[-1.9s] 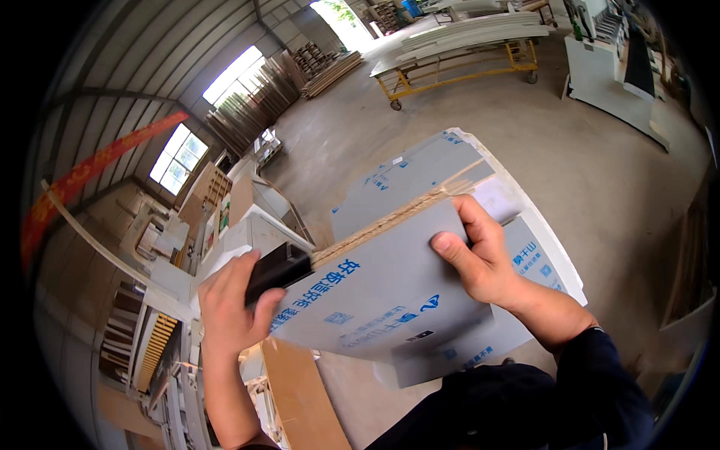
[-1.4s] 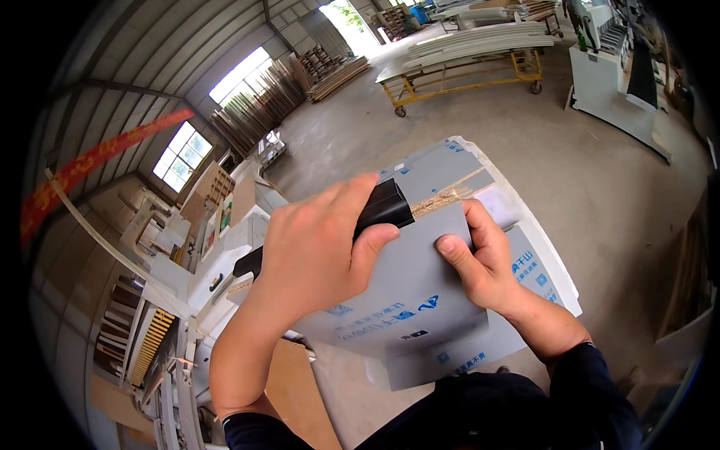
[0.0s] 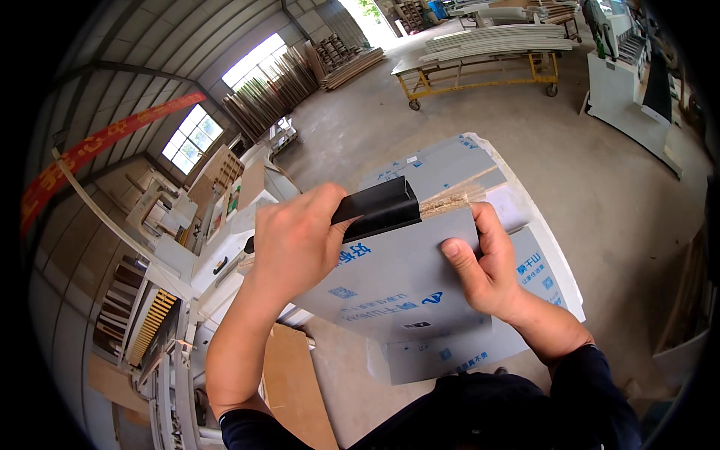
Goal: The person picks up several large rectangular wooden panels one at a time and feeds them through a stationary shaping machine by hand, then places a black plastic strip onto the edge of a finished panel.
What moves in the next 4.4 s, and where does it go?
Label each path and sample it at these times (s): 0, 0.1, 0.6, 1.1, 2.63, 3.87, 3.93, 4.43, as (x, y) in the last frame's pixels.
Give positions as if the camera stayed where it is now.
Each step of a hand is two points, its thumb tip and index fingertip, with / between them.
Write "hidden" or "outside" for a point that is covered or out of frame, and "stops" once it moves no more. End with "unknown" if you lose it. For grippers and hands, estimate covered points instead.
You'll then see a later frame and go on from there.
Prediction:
black plastic edge strip: (343, 218) (344, 215) (343, 219) (325, 216) (383, 213) (265, 134) (247, 151) hidden
left hand: (348, 217)/(338, 205) (347, 216)/(338, 205) (348, 220)/(337, 207) (315, 212)/(308, 201) (392, 216)/(379, 200) (312, 153)/(304, 150) (243, 130)/(239, 133) (232, 314)/(237, 304)
right hand: (446, 243)/(449, 216) (447, 241)/(449, 215) (449, 246)/(450, 218) (449, 249)/(450, 223) (442, 257)/(447, 228) (434, 259)/(439, 230) (434, 261)/(439, 231) (449, 292)/(454, 278)

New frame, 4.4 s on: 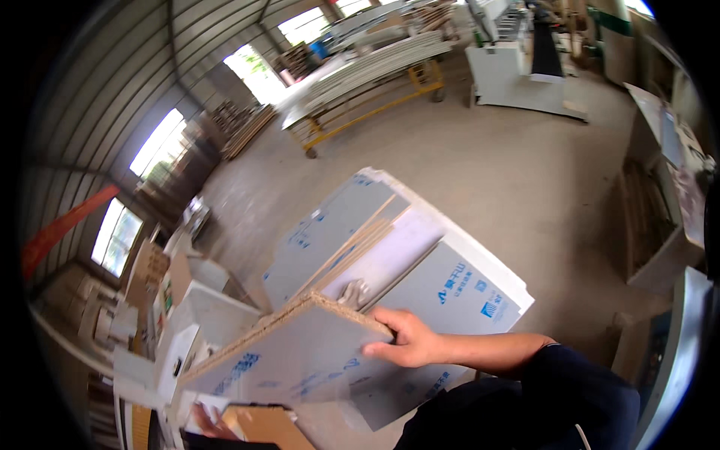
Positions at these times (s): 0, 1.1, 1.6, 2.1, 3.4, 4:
black plastic edge strip: hidden (393, 291) (403, 303) (399, 382) (473, 406) (402, 407)
gray panel with QR sticker: (298, 362) (422, 331) (432, 343) (427, 337) stops
left hand: (197, 418)/(198, 408) (394, 275)/(401, 281) (404, 285)/(409, 290) (417, 371)/(419, 380) (496, 408)/(481, 418) (414, 392)/(411, 392)
right hand: (365, 351)/(367, 336) (466, 357)/(453, 351) (468, 386)/(469, 396) (556, 448)/outside (619, 403)/(616, 405) (563, 361)/(559, 361)

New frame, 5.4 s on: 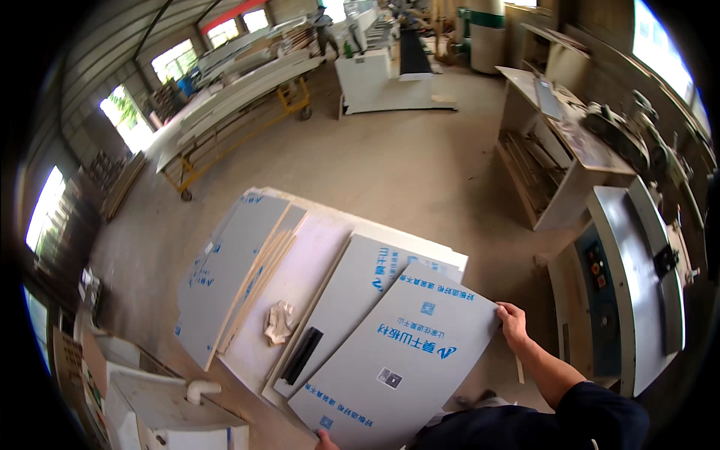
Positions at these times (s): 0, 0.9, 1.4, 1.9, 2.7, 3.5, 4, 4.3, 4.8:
gray panel with QR sticker: (399, 358) (599, 365) (608, 355) (614, 346) (635, 326) (631, 297) (627, 281) (625, 273) (622, 261)
left hand: (322, 431)/(331, 433) (519, 361)/(514, 366) (523, 368)/(518, 367) (538, 369)/(525, 368) (638, 310)/(638, 285) (633, 282)/(632, 258) (629, 267)/(626, 241) (627, 258)/(623, 234) (624, 247)/(619, 223)
right hand: (500, 308)/(496, 305) (624, 399)/(627, 393) (628, 381)/(640, 369) (637, 358)/(649, 344) (636, 343)/(648, 329) (635, 312)/(645, 300) (632, 294)/(642, 283) (631, 285)/(640, 275) (629, 271)/(638, 263)

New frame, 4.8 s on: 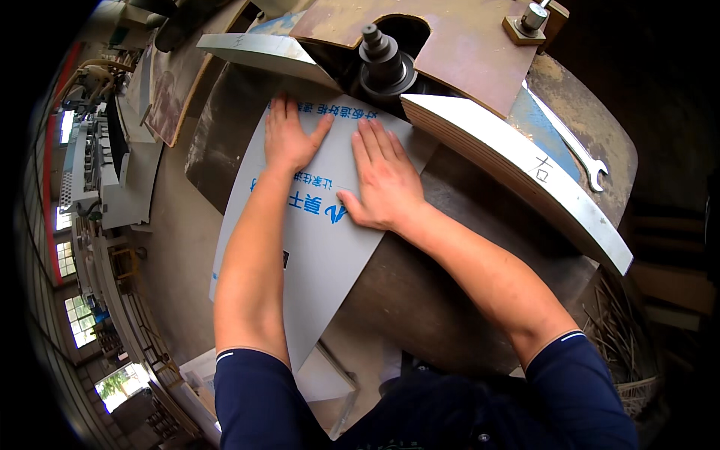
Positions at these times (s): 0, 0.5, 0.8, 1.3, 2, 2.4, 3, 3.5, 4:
gray panel with QR sticker: (299, 220) (293, 211) (284, 207) (272, 195) (295, 193) (306, 173) (238, 337) (274, 405) (281, 403)
left hand: (330, 118)/(289, 97) (314, 109)/(277, 90) (307, 106)/(272, 88) (295, 95)/(264, 79) (246, 187)/(234, 190) (252, 178)/(253, 191) (223, 373)/(237, 378) (282, 433)/(294, 436) (287, 434)/(298, 438)
right hand: (344, 190)/(362, 132) (326, 175)/(343, 121) (318, 169)/(333, 117) (300, 156)/(317, 106) (371, 100)/(367, 76) (389, 212)/(393, 210) (277, 308)/(277, 302) (296, 395)/(296, 392) (277, 368)/(280, 367)

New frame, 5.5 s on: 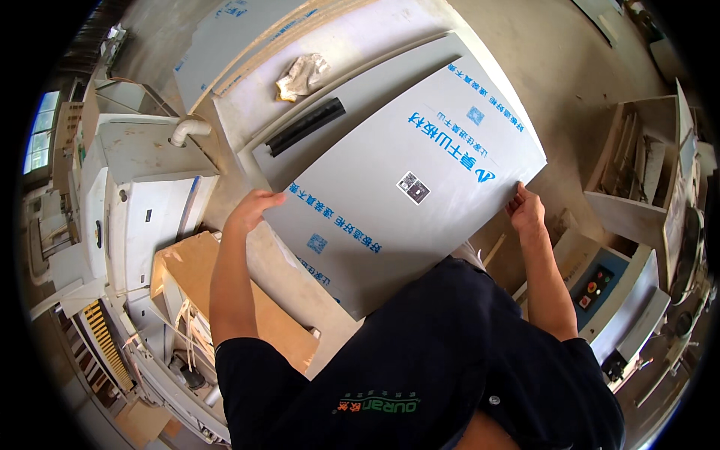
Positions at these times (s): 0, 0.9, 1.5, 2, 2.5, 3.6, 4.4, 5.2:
gray panel with QR sticker: (414, 178) (418, 181) (418, 180) (418, 182) (411, 174) (472, 166) stops
long gray panel: (231, 34) (231, 34) (231, 34) (231, 34) (231, 34) (231, 34) (261, 7) hidden
left hand: (283, 196)/(287, 201) (296, 179)/(303, 180) (304, 179)/(314, 170) (303, 180)/(309, 180) (262, 174)/(247, 168) (312, 214)/(289, 218) (314, 224)/(293, 221) (167, 219)/(155, 207)
right hand: (519, 182)/(516, 186) (445, 246)/(430, 234) (446, 245)/(433, 232) (443, 245)/(430, 234) (475, 225)/(466, 237) (348, 40)/(346, 46) (293, 8)/(292, 13) outside

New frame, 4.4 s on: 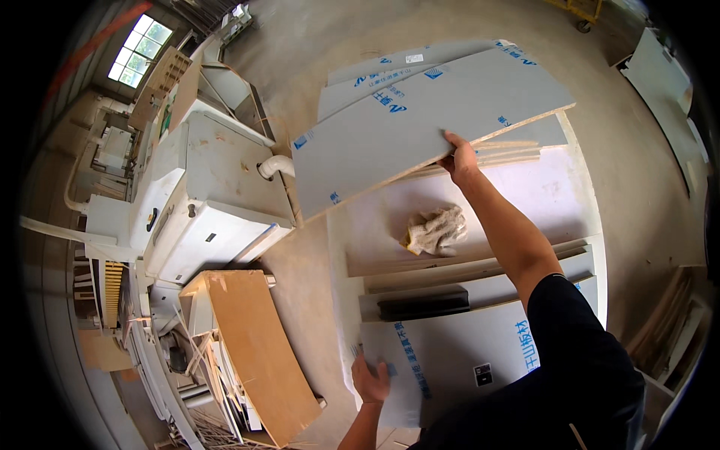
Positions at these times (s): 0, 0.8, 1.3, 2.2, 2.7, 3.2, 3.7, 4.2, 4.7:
long gray panel: (422, 126) outside hidden outside outside outside outside outside outside
left hand: (384, 366)/(366, 354) (264, 362)/(244, 324) outside outside outside outside outside outside outside
right hand: (448, 131)/(443, 134) (667, 353)/(668, 289) unknown

